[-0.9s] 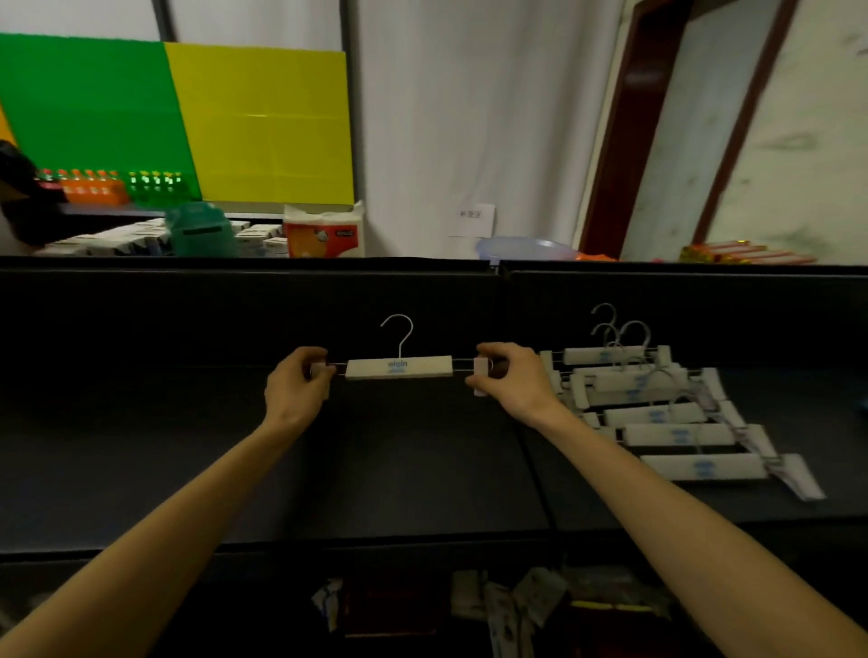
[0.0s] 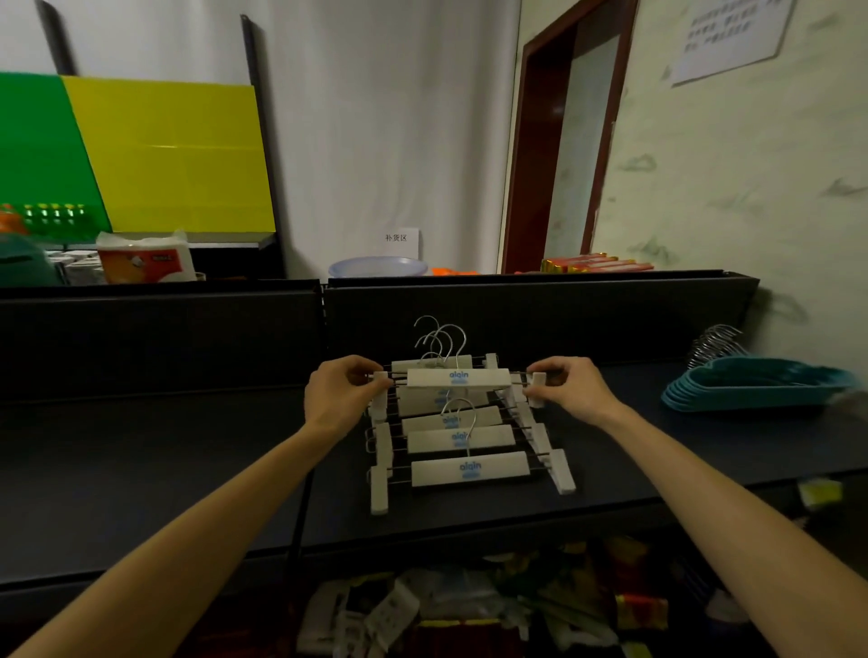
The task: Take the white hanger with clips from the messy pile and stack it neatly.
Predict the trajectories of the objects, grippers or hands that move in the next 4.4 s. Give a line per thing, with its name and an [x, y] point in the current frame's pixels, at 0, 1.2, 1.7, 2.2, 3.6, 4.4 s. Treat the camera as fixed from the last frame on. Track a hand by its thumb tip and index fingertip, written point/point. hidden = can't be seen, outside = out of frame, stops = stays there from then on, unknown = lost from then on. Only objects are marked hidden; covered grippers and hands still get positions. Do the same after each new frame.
white hanger with clips: [458, 379] [458, 411] [457, 411] [455, 405] [456, 402] [457, 397]
left hand: [389, 380]/[383, 370] [382, 412]/[373, 402] [382, 411]/[375, 403] [380, 403]/[372, 395] [366, 400]/[345, 389] [439, 401]/[418, 357]
right hand: [527, 394]/[528, 371] [531, 404]/[529, 395] [530, 404]/[532, 390] [527, 403]/[524, 393] [536, 389]/[546, 374] [583, 408]/[605, 397]

